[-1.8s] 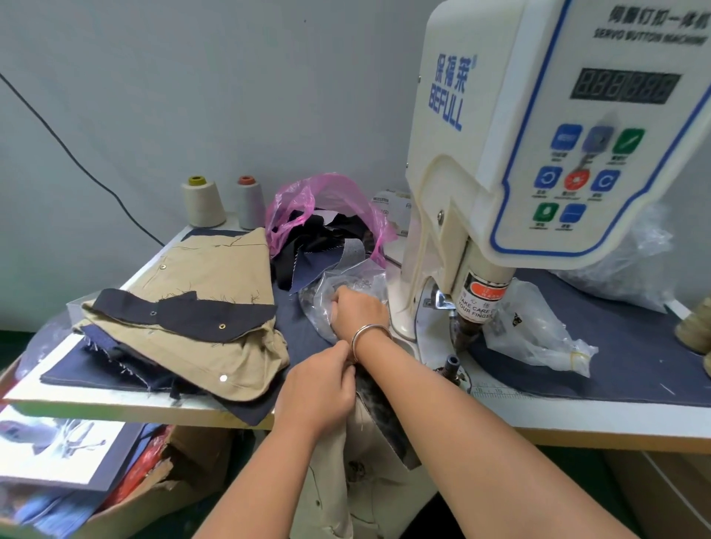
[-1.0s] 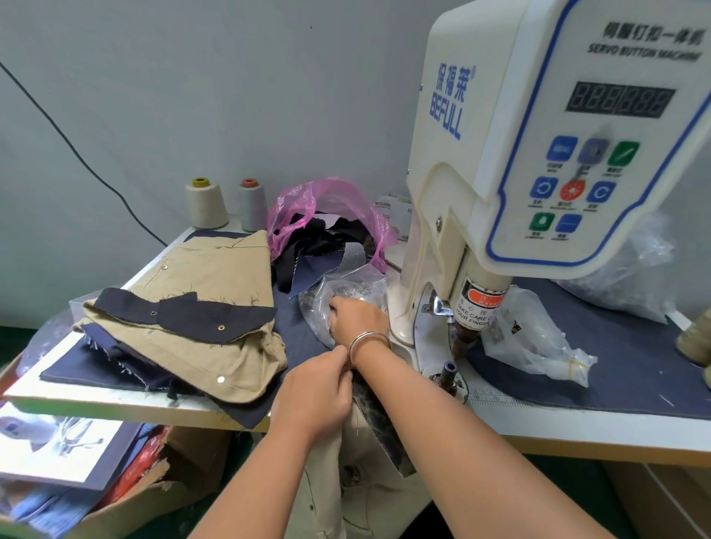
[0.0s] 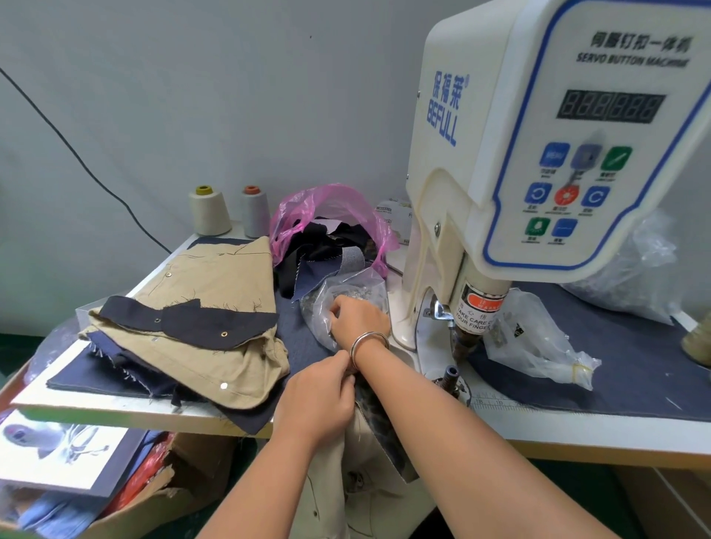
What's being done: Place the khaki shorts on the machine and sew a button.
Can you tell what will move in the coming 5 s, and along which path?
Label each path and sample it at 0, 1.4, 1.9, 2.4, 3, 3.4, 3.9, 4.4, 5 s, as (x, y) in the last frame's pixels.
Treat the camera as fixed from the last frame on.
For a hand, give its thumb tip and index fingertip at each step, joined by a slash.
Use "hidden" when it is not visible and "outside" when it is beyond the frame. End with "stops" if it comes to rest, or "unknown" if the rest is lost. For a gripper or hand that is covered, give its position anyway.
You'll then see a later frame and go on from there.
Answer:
khaki shorts: (355, 486) (371, 492) (368, 494) (368, 487) (446, 494) (462, 500) (460, 488) (458, 484) (457, 493)
leopard print fabric piece: (384, 430) (404, 418) (403, 419) (406, 420) (490, 420) (479, 418) (491, 406) stops
left hand: (352, 375)/(347, 376) (348, 376)/(351, 375) (349, 374)/(352, 374) (357, 373)/(365, 381) (435, 386)/(435, 387) (424, 381)/(430, 400) (434, 383)/(422, 387) (424, 384)/(409, 392) (442, 371)/(444, 400)
right hand: (334, 310)/(329, 310) (468, 375)/(462, 373) (452, 367)/(455, 371) (466, 399)/(452, 383) (496, 403)/(484, 403) (481, 409)/(473, 400) (488, 389)/(469, 391) (493, 391)/(471, 386) (475, 381)/(467, 391)

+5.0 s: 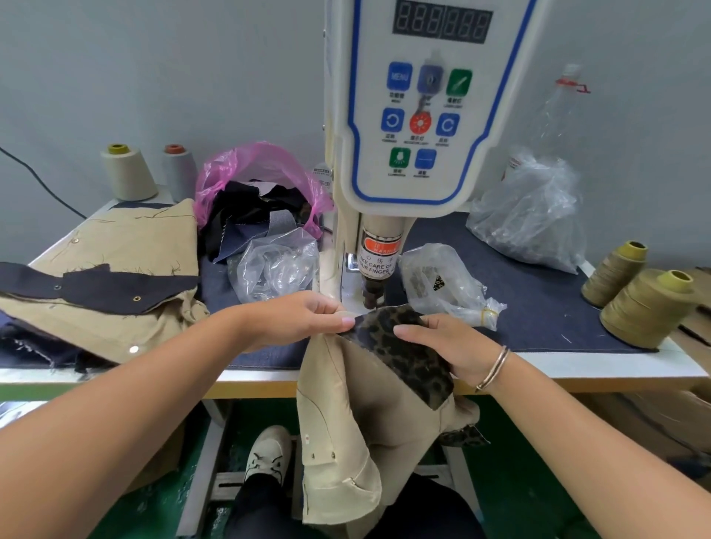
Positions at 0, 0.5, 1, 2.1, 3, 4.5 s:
khaki shorts: (367, 428) (377, 417) (376, 417) (271, 404) (277, 412) (275, 417)
leopard print fabric piece: (402, 350) (400, 329) (401, 329) (275, 322) (289, 333) (288, 332)
left hand: (356, 320)/(351, 344) (351, 320)/(342, 334) (352, 319)/(339, 330) (226, 287)/(234, 298) (240, 296)/(237, 301) (240, 296)/(236, 303)
right hand: (391, 329)/(385, 340) (398, 315)/(387, 325) (402, 315)/(387, 325) (449, 280)/(442, 284) (440, 281)/(437, 282) (374, 308)/(361, 309)

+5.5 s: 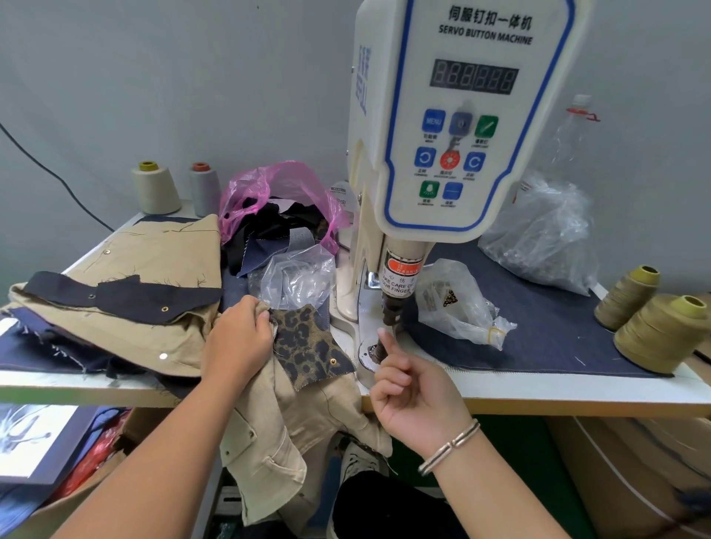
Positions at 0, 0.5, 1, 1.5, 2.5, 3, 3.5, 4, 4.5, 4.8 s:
khaki shorts: (289, 428) (292, 427) (286, 423) (289, 425) (290, 423) (288, 422) (288, 423) (267, 423) (253, 386) (254, 381)
leopard print fabric piece: (307, 347) (297, 348) (298, 355) (300, 358) (310, 347) (308, 348) (308, 349) (301, 326) stops
left hand: (261, 309)/(258, 315) (263, 310)/(259, 316) (263, 310)/(258, 319) (264, 310)/(259, 318) (262, 309)/(260, 317) (263, 309)/(259, 317) (263, 308)/(260, 316) (262, 305)/(261, 312) (303, 249)/(314, 236) (299, 252)/(307, 259)
right hand: (386, 345)/(376, 330) (306, 314)/(303, 317) (287, 293)/(281, 299) (295, 286)/(291, 284) (391, 329)/(387, 329) (385, 330)/(383, 335) (395, 333)/(386, 324) (277, 356)/(270, 349) (275, 376)/(272, 361) (272, 385)/(265, 360)

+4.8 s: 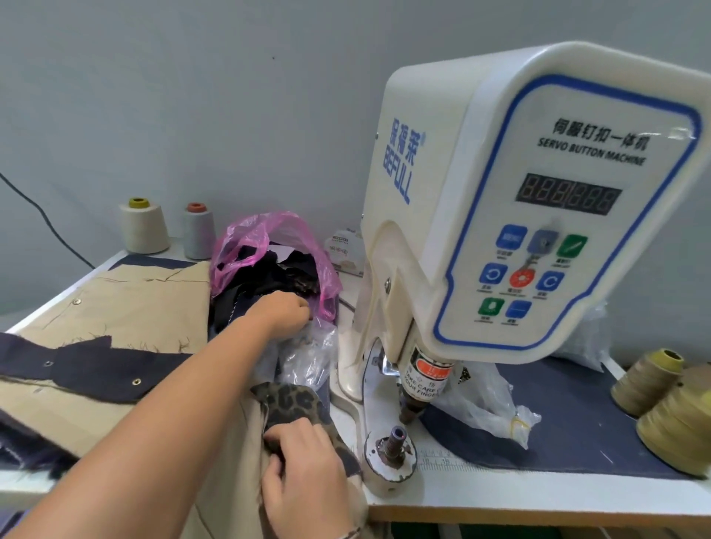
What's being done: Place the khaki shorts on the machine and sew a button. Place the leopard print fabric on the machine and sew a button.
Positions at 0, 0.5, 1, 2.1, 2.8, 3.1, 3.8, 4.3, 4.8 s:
khaki shorts: (239, 483) (261, 457) hidden (249, 451) (281, 521) (268, 529) outside outside (224, 439)
leopard print fabric piece: (298, 409) (292, 394) hidden (272, 415) (269, 418) (267, 419) (236, 378) (297, 481) (215, 422)
leopard print fabric piece: hidden hidden hidden (305, 256) (280, 354) (288, 353) (284, 447) (237, 180) (318, 61)
left hand: (298, 309)/(304, 315) (303, 292)/(314, 280) (304, 289)/(307, 285) (289, 216)/(287, 220) (291, 417)/(304, 403) (241, 419)/(225, 362) (196, 366)/(234, 349) (135, 272)/(138, 241) (298, 448)/(286, 399)
right hand: (259, 487)/(254, 456) (272, 419)/(269, 403) (285, 382)/(283, 376) (285, 382)/(277, 385) (295, 361)/(293, 395) (303, 366)/(294, 375) (287, 421)/(275, 426) (259, 237)/(252, 241) (284, 125)/(256, 136)

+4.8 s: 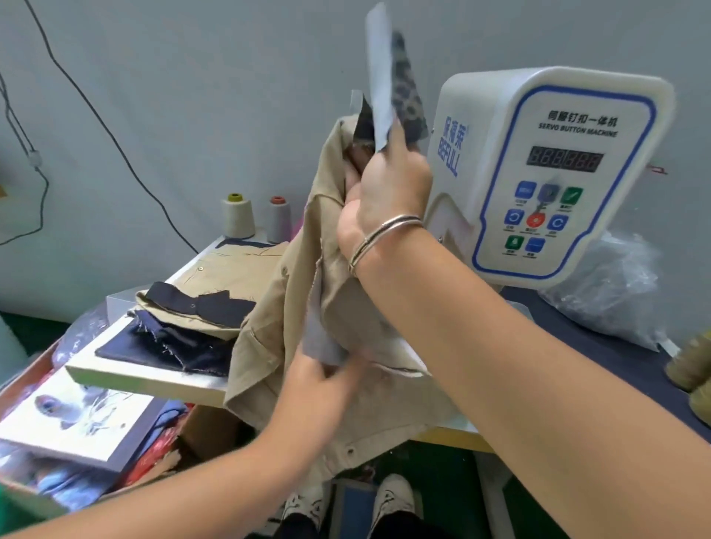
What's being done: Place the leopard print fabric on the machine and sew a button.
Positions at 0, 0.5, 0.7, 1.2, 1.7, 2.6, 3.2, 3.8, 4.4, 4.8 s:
khaki shorts: (328, 333) (325, 355) (312, 371) (312, 371) (312, 371) (312, 371) (312, 371) (308, 372) (311, 374) (268, 395)
leopard print fabric piece: (394, 83) (281, 153) (317, 239) (264, 348) (241, 354) (240, 350) (243, 351) (241, 348) (235, 347) (229, 296)
left hand: (376, 344)/(366, 315) (228, 288)/(235, 295) (202, 301)/(204, 289) (228, 336)/(241, 320) (212, 361)/(205, 356) (209, 388)/(190, 402) (200, 382)/(186, 391) (199, 389)/(185, 403) (197, 401)/(187, 417) (133, 343)/(137, 355)
right hand: (370, 127)/(351, 135) (296, 167)/(294, 186) (312, 227)/(310, 241) (276, 331)/(267, 325) (253, 324)/(261, 320) (252, 297)/(255, 303) (264, 299)/(281, 303) (272, 307)/(274, 299) (264, 303)/(286, 310) (292, 277)/(324, 301)

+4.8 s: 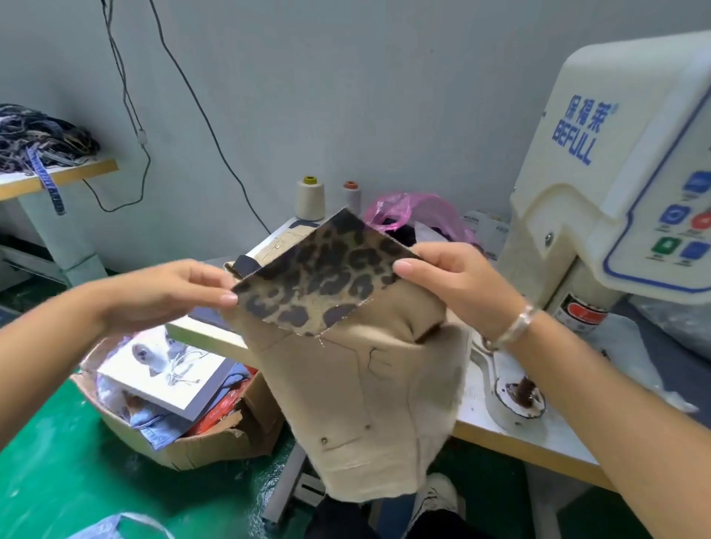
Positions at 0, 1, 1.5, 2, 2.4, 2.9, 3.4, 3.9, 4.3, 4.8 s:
khaki shorts: (355, 378) (505, 523) (473, 421) (461, 465) (469, 438) (468, 454) (463, 433) (461, 436) stops
leopard print fabric piece: (322, 276) (533, 418) (472, 363) (474, 373) (468, 367) (471, 363) (462, 362) stops
left hand: (238, 310)/(233, 321) (434, 392)/(423, 384) (413, 341)/(403, 341) (416, 352)/(405, 353) (401, 341)/(397, 344) (415, 343)/(418, 349) (412, 348)/(414, 348) (405, 344)/(414, 343) stops
right hand: (386, 263)/(413, 290) (664, 428)/(657, 451) (545, 375)/(537, 385) (551, 383)/(550, 400) (543, 377)/(550, 394) (547, 377)/(546, 386) (542, 373)/(541, 354) (545, 379)/(558, 361) stops

